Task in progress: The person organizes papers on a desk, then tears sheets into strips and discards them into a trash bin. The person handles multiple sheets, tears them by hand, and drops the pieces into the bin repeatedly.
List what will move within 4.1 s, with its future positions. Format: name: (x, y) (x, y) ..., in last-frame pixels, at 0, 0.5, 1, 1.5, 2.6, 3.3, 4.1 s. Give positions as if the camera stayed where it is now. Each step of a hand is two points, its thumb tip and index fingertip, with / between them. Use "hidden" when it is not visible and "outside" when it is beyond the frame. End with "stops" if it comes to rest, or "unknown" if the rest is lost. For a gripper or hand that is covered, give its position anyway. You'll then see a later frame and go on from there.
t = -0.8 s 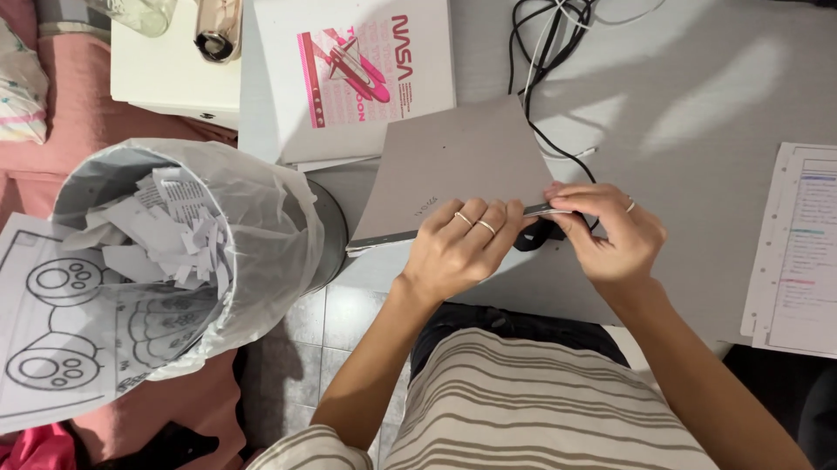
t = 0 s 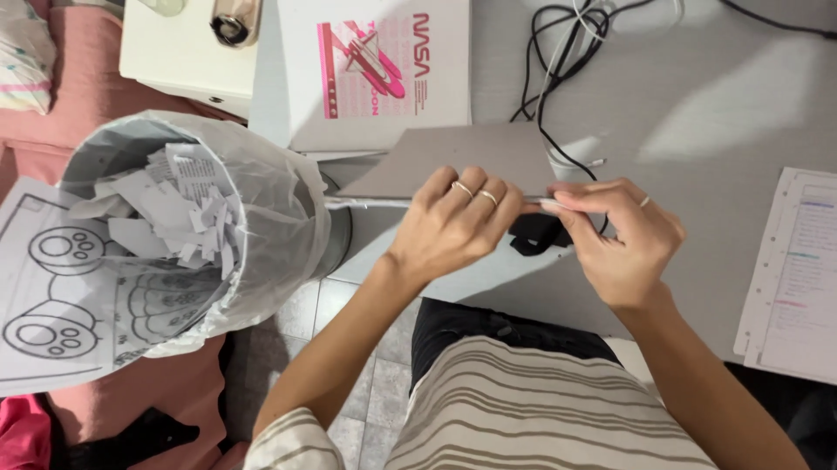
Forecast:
gray folder with papers: (451, 163) (445, 162) (446, 170) (444, 165) (445, 167) (431, 169) (422, 170)
left hand: (504, 183)/(500, 196) (535, 212)/(507, 198) (526, 213)/(502, 216) (526, 215)/(505, 218) (522, 210)/(518, 218) (508, 222)/(506, 222) (492, 221)/(491, 210)
right hand: (549, 190)/(559, 201) (546, 197)/(560, 196) (550, 208)/(551, 209) (545, 211)/(543, 210) (552, 205)/(547, 204) (536, 221)/(529, 219) (514, 216)/(508, 213)

